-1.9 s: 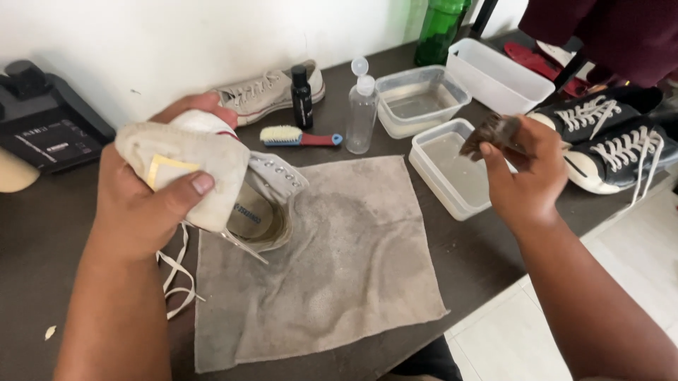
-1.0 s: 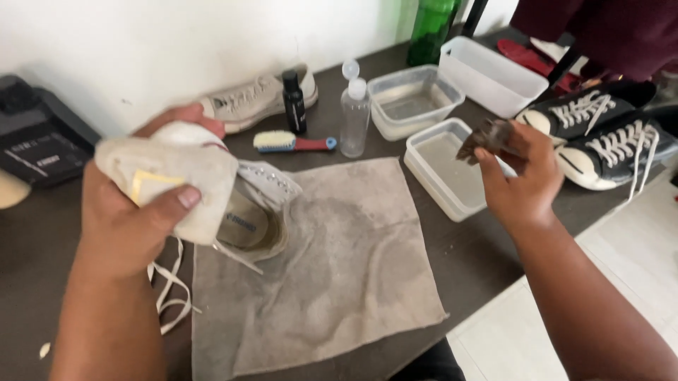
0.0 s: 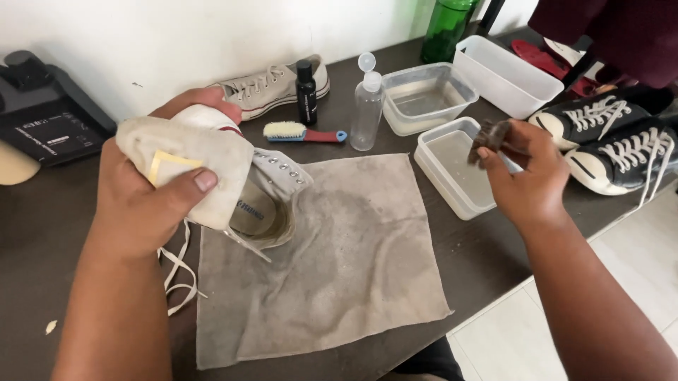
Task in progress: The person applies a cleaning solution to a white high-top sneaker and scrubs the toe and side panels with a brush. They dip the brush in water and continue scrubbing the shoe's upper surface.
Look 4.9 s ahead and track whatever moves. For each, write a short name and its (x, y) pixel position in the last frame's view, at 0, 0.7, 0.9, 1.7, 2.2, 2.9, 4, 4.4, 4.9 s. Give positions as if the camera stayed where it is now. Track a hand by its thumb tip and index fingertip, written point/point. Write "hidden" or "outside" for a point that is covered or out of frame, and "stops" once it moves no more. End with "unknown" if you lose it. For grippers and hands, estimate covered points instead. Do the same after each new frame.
white high-top sneaker: (231, 178) (230, 180) (223, 178) (207, 167) (232, 167) (223, 164) (241, 168) stops
brown wooden scrub brush: (492, 142) (350, 209) (286, 208) (284, 215) (287, 227) (288, 198) (294, 224) (295, 213) (298, 211)
left hand: (214, 176)/(219, 102) (219, 172)/(224, 110) (217, 165)/(216, 103) (197, 148)/(191, 92) (228, 161)/(223, 96) (213, 156)/(212, 95) (244, 165)/(236, 94) (240, 162)/(231, 95) (245, 163)/(233, 97)
right hand: (486, 152)/(512, 123) (355, 235)/(354, 180) (308, 246)/(302, 224) (307, 237)/(296, 212) (300, 238)/(284, 218) (309, 214)/(285, 203) (299, 221)/(290, 212) (300, 233)/(286, 213) (303, 235)/(289, 208)

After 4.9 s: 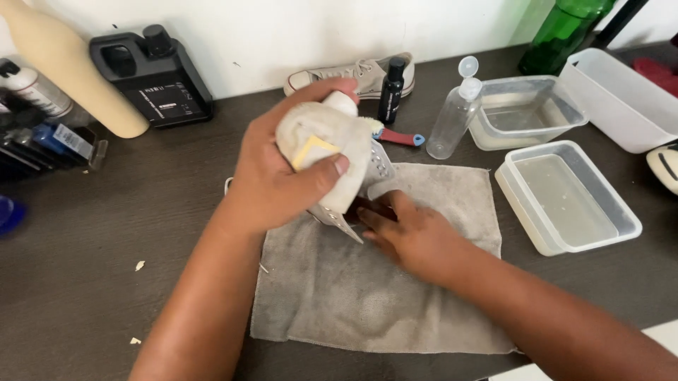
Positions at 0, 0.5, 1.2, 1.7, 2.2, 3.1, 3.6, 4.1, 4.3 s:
brown wooden scrub brush: (368, 212) (374, 207) (364, 209) (367, 209) (372, 199) (373, 219) (370, 218) (366, 211) (375, 223)
left hand: (347, 161)/(346, 95) (352, 167)/(365, 99) (340, 155)/(347, 89) (333, 151)/(341, 86) (332, 149)/(337, 84) (341, 156)/(349, 87) (345, 160)/(356, 91) (347, 162)/(351, 94) (352, 164)/(359, 95)
right hand: (368, 236)/(359, 207) (373, 217)/(366, 212) (367, 228)/(363, 199) (367, 229)/(358, 198) (376, 208)/(355, 199) (370, 212)/(354, 210) (363, 220)/(349, 206) (365, 232)/(356, 201) (371, 203)/(379, 233)

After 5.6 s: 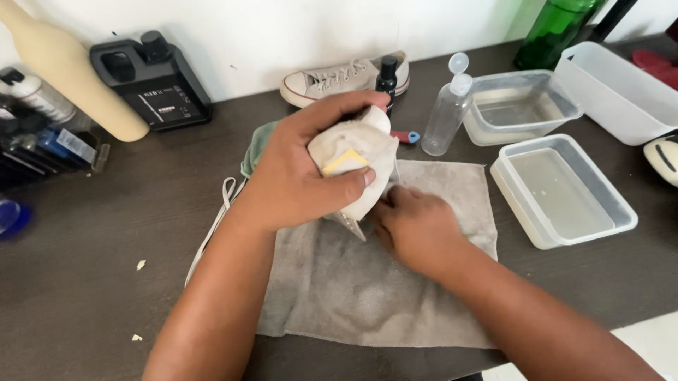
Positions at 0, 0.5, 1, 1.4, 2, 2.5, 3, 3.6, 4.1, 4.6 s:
white high-top sneaker: (360, 169) (351, 162) (341, 155) (330, 149) (322, 151) (333, 153) (349, 161) (365, 167) (331, 129) (310, 141)
brown wooden scrub brush: (381, 206) (381, 208) (376, 219) (372, 210) (375, 196) (369, 214) (377, 221) (368, 216) (367, 198) (355, 198)
left hand: (366, 174)/(381, 103) (360, 165)/(373, 99) (354, 157)/(362, 90) (337, 148)/(347, 84) (329, 145)/(340, 87) (340, 151)/(351, 82) (356, 162)/(371, 96) (363, 177)/(372, 130) (311, 115)/(300, 114) (270, 86)/(247, 79)
right hand: (380, 221)/(379, 213) (372, 214)/(367, 207) (364, 212)/(349, 214) (375, 229)/(360, 193) (381, 212)/(363, 187) (362, 221)/(354, 198) (371, 219)/(369, 233) (356, 215)/(352, 219) (369, 211)/(372, 180) (363, 215)/(358, 178)

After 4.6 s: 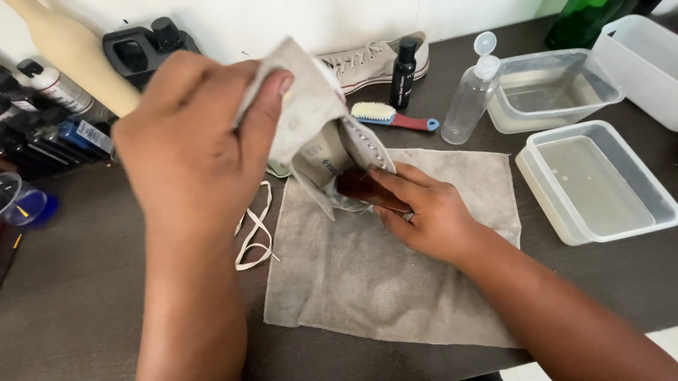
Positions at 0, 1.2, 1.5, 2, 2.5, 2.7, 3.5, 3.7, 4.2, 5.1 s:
white high-top sneaker: (323, 132) (324, 128) (321, 121) (309, 128) (321, 137) (319, 137) (324, 149) (335, 150) (333, 145) (343, 142)
brown wooden scrub brush: (371, 190) (375, 193) (379, 185) (369, 184) (387, 181) (379, 192) (389, 190) (387, 208) (380, 199) (393, 193)
left hand: (280, 74)/(256, 67) (309, 159)/(308, 93) (298, 126)/(295, 86) (264, 153)/(285, 112) (282, 174)/(304, 138) (292, 181)/(312, 146) (306, 224)/(319, 192) (313, 226)/(324, 192) (321, 231)/(328, 196) (329, 228)/(332, 195)
right hand: (379, 208)/(374, 169) (381, 205)/(372, 171) (395, 204)/(391, 175) (377, 204)/(367, 179) (400, 201)/(391, 190) (391, 216)/(383, 189) (399, 217)/(388, 197) (402, 206)/(382, 204) (394, 213)/(387, 196) (394, 202)/(394, 197)

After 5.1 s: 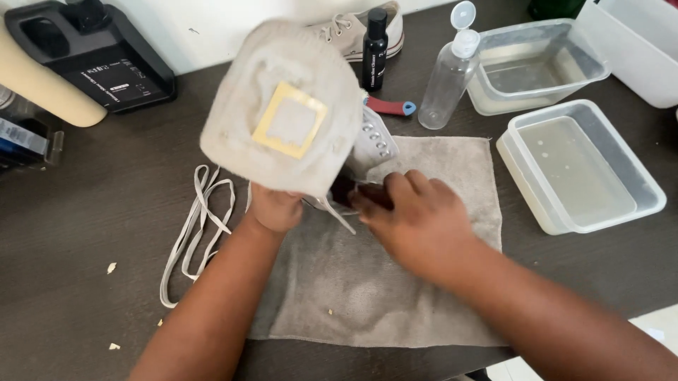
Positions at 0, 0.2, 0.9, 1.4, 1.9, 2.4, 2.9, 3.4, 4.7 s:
white high-top sneaker: (309, 132) (304, 128) (306, 127) (308, 126) (314, 126) (315, 124) (314, 128) (312, 124) (333, 137)
brown wooden scrub brush: (360, 195) (352, 198) (353, 196) (344, 199) (360, 205) (359, 204) (360, 200) (357, 200) (358, 215)
left hand: (299, 228)/(301, 191) (299, 200)/(299, 158) unknown
right hand: (361, 206)/(361, 199) (356, 219)/(363, 186) (367, 214)/(353, 210) (354, 231)/(358, 214) (368, 192)/(357, 190) (361, 202)/(357, 188) (359, 214)/(363, 208) (359, 224)/(352, 206) (349, 224)/(355, 216)

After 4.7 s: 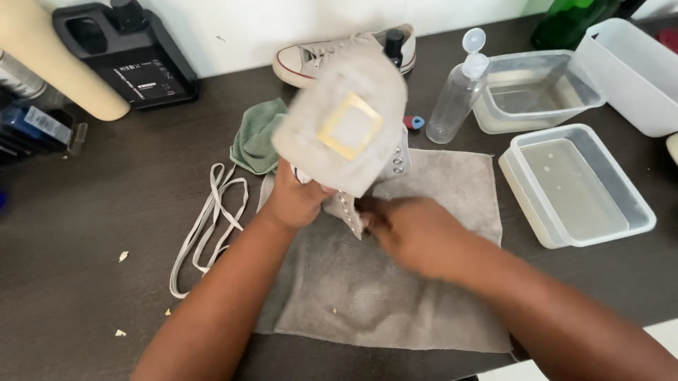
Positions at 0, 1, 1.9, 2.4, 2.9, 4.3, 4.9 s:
white high-top sneaker: (352, 140) (340, 130) (322, 124) (325, 130) (340, 132) (336, 127) (324, 122)
brown wooden scrub brush: (371, 215) (364, 197) (368, 190) (364, 213) (386, 198) (376, 199) (375, 189)
left hand: (343, 183)/(332, 134) (324, 169)/(313, 120) (312, 159)/(311, 119) (319, 166)/(310, 120) (327, 167)/(317, 114) (330, 160)/(335, 119) (311, 160)/(323, 114)
right hand: (362, 222)/(367, 216) (376, 219)/(369, 194) (380, 215)/(366, 200) (365, 216)/(351, 196) (389, 219)/(377, 182) (379, 213)/(380, 180) (385, 203)/(365, 189)

